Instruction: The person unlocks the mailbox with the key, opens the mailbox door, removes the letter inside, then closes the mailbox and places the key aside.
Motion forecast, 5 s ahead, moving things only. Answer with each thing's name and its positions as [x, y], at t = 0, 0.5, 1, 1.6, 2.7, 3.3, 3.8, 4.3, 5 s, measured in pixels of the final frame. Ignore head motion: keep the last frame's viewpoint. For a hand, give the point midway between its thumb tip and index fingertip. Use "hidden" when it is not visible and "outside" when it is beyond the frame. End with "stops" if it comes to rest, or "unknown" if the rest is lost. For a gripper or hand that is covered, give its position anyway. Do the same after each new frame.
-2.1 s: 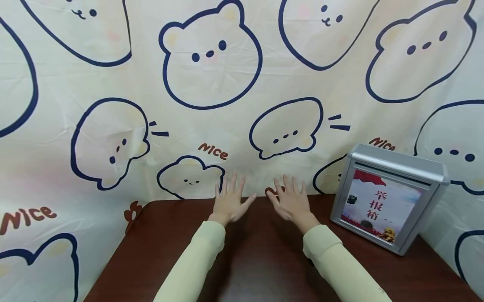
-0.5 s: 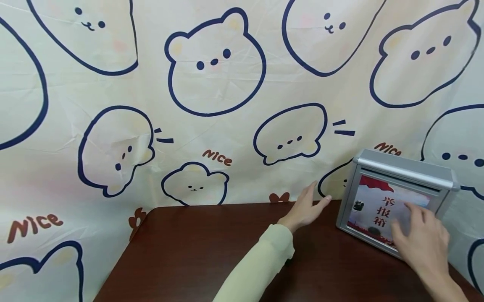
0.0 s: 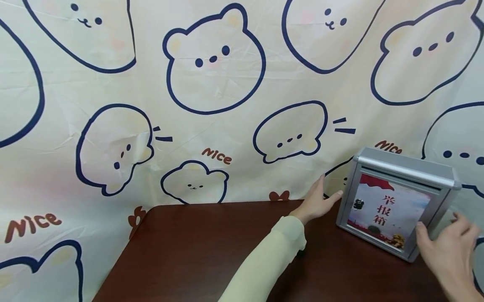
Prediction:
silver mailbox with printed door: [396, 204] [397, 203] [396, 203] [393, 204] [356, 177] [303, 168] [271, 174] [263, 180] [260, 187]
small black-headed keys: [358, 205] [358, 205] [359, 203] [356, 205] [321, 186] [276, 182] [249, 189] [243, 196] [242, 203]
left hand: [327, 182] [342, 184] [348, 187] [346, 187] [310, 168] [264, 166] [236, 174] [229, 181] [227, 189]
right hand: [438, 221] [425, 219] [425, 217] [420, 221] [378, 189] [324, 175] [293, 176] [284, 182] [282, 187]

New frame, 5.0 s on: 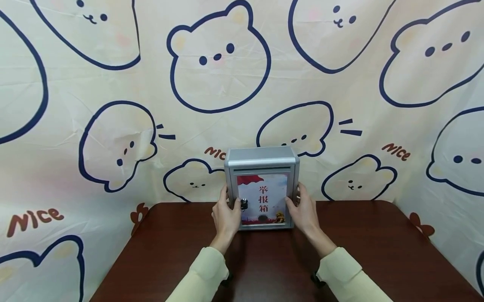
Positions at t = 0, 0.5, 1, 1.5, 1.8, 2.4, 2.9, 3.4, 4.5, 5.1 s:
left hand: [229, 189] [229, 190] [229, 191] [223, 199] [216, 194] [221, 150] [230, 149] stops
right hand: [285, 189] [284, 191] [285, 192] [289, 200] [285, 211] [250, 215] [237, 208] stops

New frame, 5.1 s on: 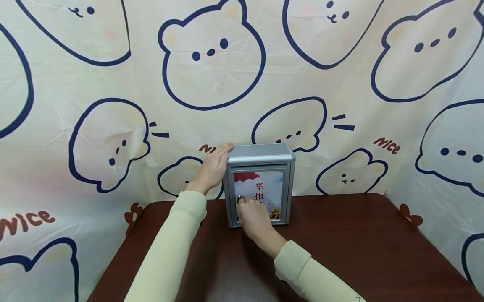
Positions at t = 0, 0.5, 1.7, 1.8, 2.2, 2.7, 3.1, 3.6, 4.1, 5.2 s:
small black-headed keys: [240, 200] [240, 199] [240, 199] [240, 199] [240, 199] [240, 199] [239, 200] [240, 202] [242, 206] [249, 215]
right hand: [234, 208] [235, 208] [235, 207] [235, 207] [235, 207] [235, 207] [235, 209] [235, 211] [239, 216] [247, 226]

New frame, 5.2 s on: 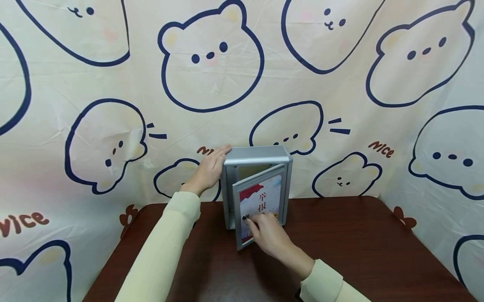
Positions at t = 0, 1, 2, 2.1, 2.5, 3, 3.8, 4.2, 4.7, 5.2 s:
small black-headed keys: [247, 217] [256, 226] [263, 229] [264, 230] [270, 232] [277, 234] [287, 236] [293, 236] [296, 235] [297, 235]
right hand: [244, 228] [253, 235] [259, 237] [260, 238] [265, 239] [273, 241] [283, 240] [288, 239] stops

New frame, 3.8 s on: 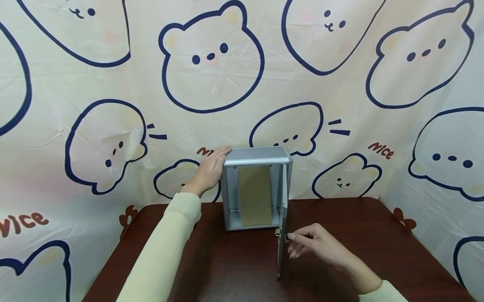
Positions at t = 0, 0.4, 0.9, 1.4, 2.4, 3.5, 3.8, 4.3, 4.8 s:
small black-headed keys: [287, 237] [293, 237] [296, 236] [297, 236] [299, 236] hidden hidden hidden hidden
right hand: [283, 241] [288, 240] [290, 240] [291, 238] [294, 234] [283, 234] [286, 233] [292, 234] [291, 234]

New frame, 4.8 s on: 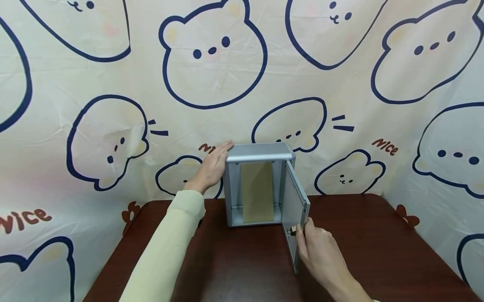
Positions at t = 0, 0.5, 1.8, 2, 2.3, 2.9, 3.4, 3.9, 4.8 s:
brown paper envelope: [257, 192] [257, 192] [257, 192] [257, 192] [259, 191] [260, 191] [261, 191] [263, 192] [259, 208]
left hand: [224, 146] [210, 146] [242, 190] [241, 190] [241, 191] [240, 197] [243, 197] [244, 196] [237, 211]

